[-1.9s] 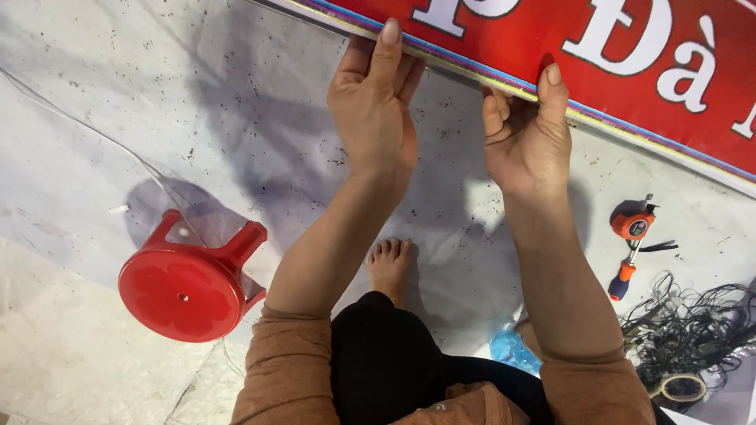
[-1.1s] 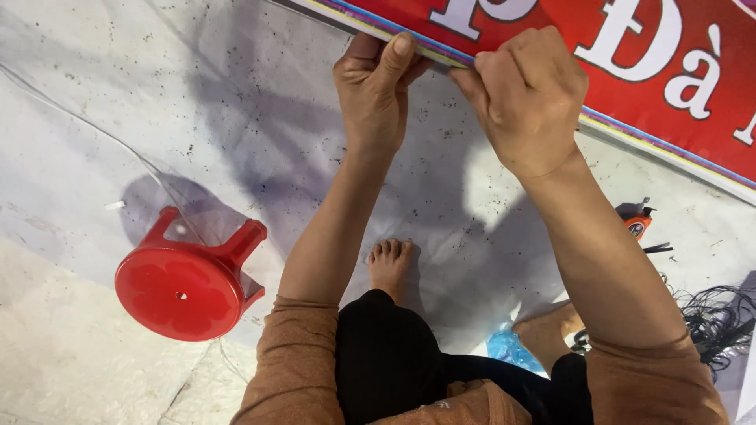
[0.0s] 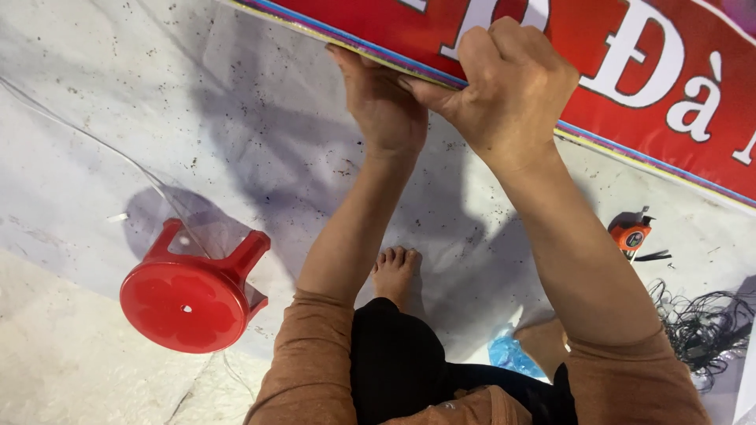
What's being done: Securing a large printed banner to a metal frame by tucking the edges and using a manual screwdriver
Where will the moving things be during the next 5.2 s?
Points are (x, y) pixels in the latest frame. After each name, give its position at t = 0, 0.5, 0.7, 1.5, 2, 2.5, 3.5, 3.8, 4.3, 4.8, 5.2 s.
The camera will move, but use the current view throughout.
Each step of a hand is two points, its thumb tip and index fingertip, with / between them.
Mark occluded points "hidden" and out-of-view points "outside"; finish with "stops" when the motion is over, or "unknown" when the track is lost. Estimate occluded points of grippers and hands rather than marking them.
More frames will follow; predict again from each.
large red printed banner: (591, 68) (581, 66) (584, 68) (562, 59) (560, 56) (543, 47) (503, 30) (510, 34) (509, 28) (521, 28) (512, 28)
orange and blue screwdriver: (628, 268) (628, 268) (628, 268) (628, 268) (628, 268) (628, 268) (523, 246) (507, 214) (509, 210) (503, 213) (499, 213)
left hand: (331, 56)/(369, 20) (280, 47)/(366, 35) (282, 39)/(360, 54) (304, 52)/(389, 21) (434, 66)/(428, 55) (445, 90)/(465, 65) (469, 115)/(472, 100) (488, 119)/(486, 100) (502, 113)/(493, 101) (515, 116)/(501, 106) (502, 123)/(489, 113)
right hand: (392, 65)/(476, 72) (418, 147)/(429, 154) (465, 133)/(456, 102) (467, 93)/(462, 83) (470, 134)/(471, 94) (509, 188)/(515, 170) (497, 248)/(521, 237) (477, 235)/(489, 216) (480, 236)/(487, 213) (478, 240)/(483, 217) (476, 242)/(481, 220)

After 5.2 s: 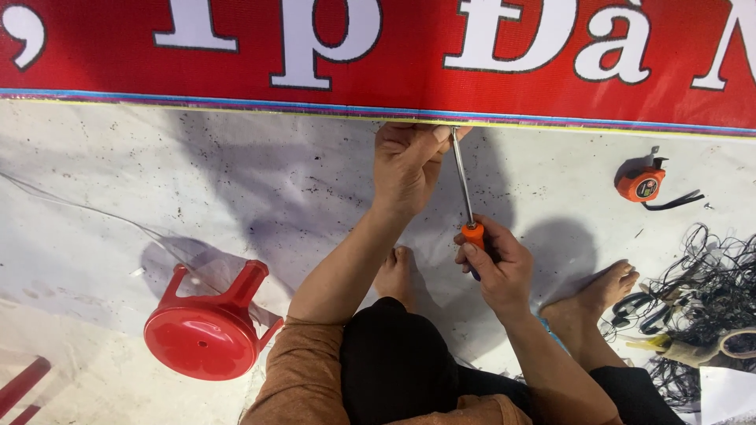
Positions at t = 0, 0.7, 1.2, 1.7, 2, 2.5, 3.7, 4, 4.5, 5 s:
large red printed banner: (390, 57) (396, 53) outside outside outside outside outside outside outside outside
orange and blue screwdriver: (471, 222) (471, 241) (501, 217) (577, 213) (590, 207) (658, 175) (618, 227) (644, 265) (670, 180) (651, 161)
left hand: (447, 131)/(432, 124) (444, 134)/(435, 121) (434, 121)/(429, 82) (485, 105)/(495, 78) (520, 91)/(540, 89) (508, 100)/(525, 68) (512, 153)/(504, 114) (553, 184)/(584, 149) (617, 86)/(615, 73) (640, 65)/(640, 51)
right hand: (470, 246)/(474, 221) (475, 269)/(466, 237) (476, 233)/(474, 217) (537, 227)/(519, 216) (538, 227)/(533, 204) (630, 192)/(638, 183) (579, 234)/(602, 222) (600, 256)/(617, 241) (594, 187)/(613, 172) (585, 175)/(598, 161)

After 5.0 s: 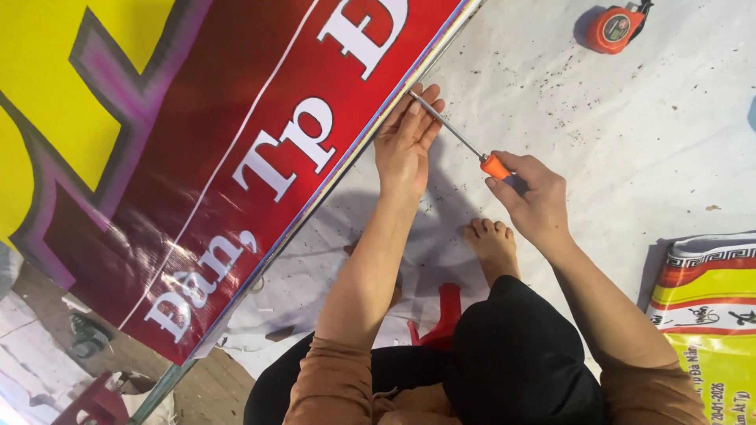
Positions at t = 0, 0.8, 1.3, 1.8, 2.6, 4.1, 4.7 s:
left hand: (415, 106)/(417, 86) (422, 109)/(421, 91) (418, 107)/(420, 90) (419, 97)/(420, 88) (418, 92)/(421, 88) (425, 93)/(426, 88) (427, 106)/(427, 87)
right hand: (488, 181)/(495, 155) (488, 188)/(494, 164) (493, 199)/(497, 162) (507, 195)/(513, 177) (512, 195)/(521, 172) (519, 199)/(538, 168) (509, 199)/(529, 172)

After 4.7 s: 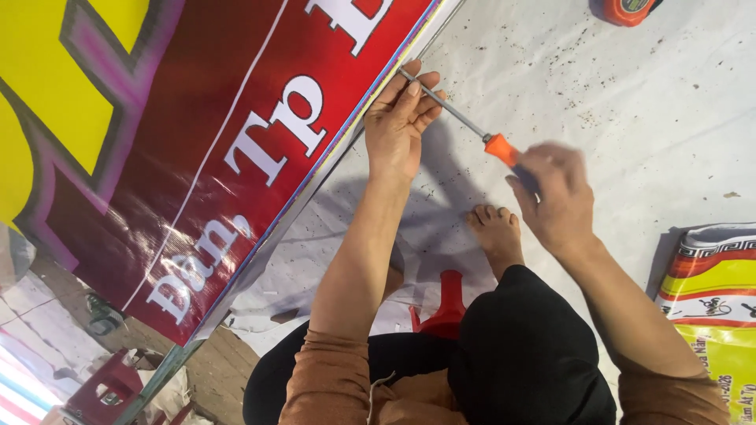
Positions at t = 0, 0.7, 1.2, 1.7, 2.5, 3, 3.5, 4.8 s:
large red printed banner: (189, 136) (192, 134) (194, 136) (188, 141) (189, 142) (190, 147) (188, 157) (267, 130)
orange and blue screwdriver: (487, 139) (488, 139) (480, 147) (483, 142) (484, 146) (482, 146) (475, 153) (472, 196)
left hand: (415, 87)/(415, 65) (417, 72)/(416, 62) (415, 74)/(413, 59) (418, 71)/(416, 55) (422, 72)/(420, 60) (423, 77)/(419, 62) (422, 79)/(416, 65) (325, 209)/(331, 206)
right hand: (508, 181)/(528, 152) (518, 177)/(521, 150) (502, 186)/(505, 152) (515, 179)/(503, 144) (502, 169)/(497, 139) (490, 181)/(492, 138) (485, 191)/(484, 144) (381, 202)/(393, 187)

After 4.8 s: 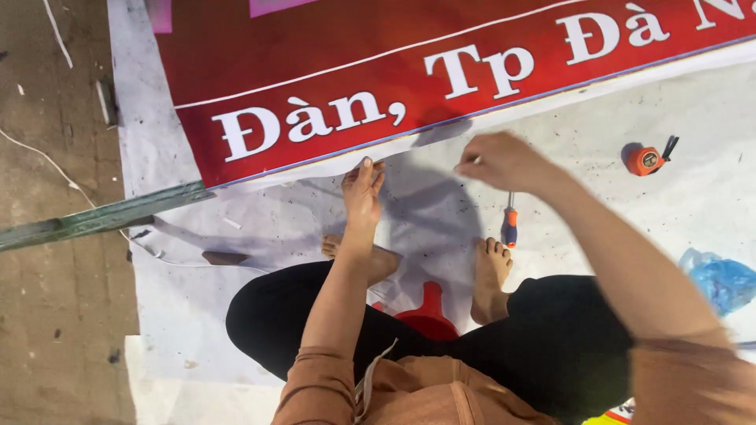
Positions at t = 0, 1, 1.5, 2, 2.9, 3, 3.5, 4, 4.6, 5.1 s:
large red printed banner: (390, 68) (376, 88) (363, 96) (354, 94) (370, 93) (370, 93) (371, 90) (402, 93) (397, 96) (408, 90)
left hand: (368, 158)/(365, 163) (385, 162)/(380, 154) (386, 159)/(383, 151) (382, 153)/(374, 142) (389, 154)/(384, 148) (390, 154)/(385, 148) (394, 153)/(393, 152) (410, 153)/(404, 144) (392, 169)/(397, 133) (326, 193)/(305, 149)
right hand: (464, 167)/(470, 167) (440, 139)/(442, 137) (446, 138)/(447, 137) (461, 148)/(491, 132) (432, 165)/(435, 122) (434, 162)/(442, 116) (403, 173)/(379, 144) (427, 127)/(418, 152) stops

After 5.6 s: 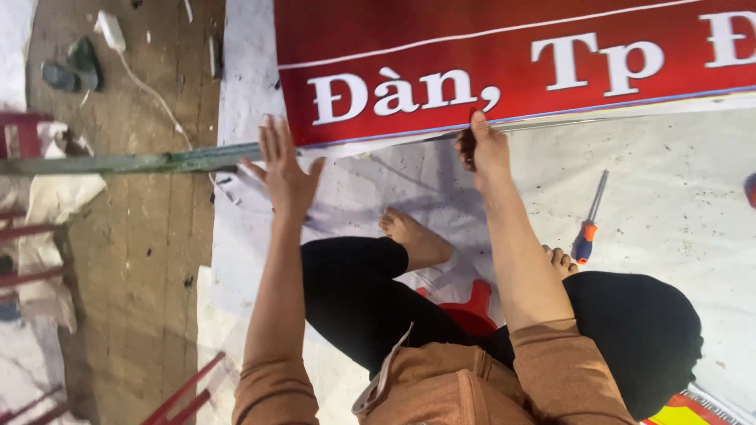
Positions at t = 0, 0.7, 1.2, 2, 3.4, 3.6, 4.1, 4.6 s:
large red printed banner: (490, 61) (487, 53) (472, 59) (398, 85) (420, 68) (420, 75) (424, 85) (418, 86)
left hand: (326, 163)/(288, 120) (431, 129)/(440, 94) (430, 133)/(431, 104) (443, 146)/(438, 134) (456, 161)/(454, 167) (456, 157)/(455, 161) (457, 177)/(455, 184) (460, 164)/(458, 173)
right hand: (479, 109)/(463, 136) (487, 115)/(488, 134) (504, 114)/(502, 126) (601, 184)/(616, 163) (540, 148)/(538, 149) (535, 151)/(535, 154) (538, 167)/(537, 165) (537, 166)/(536, 161)

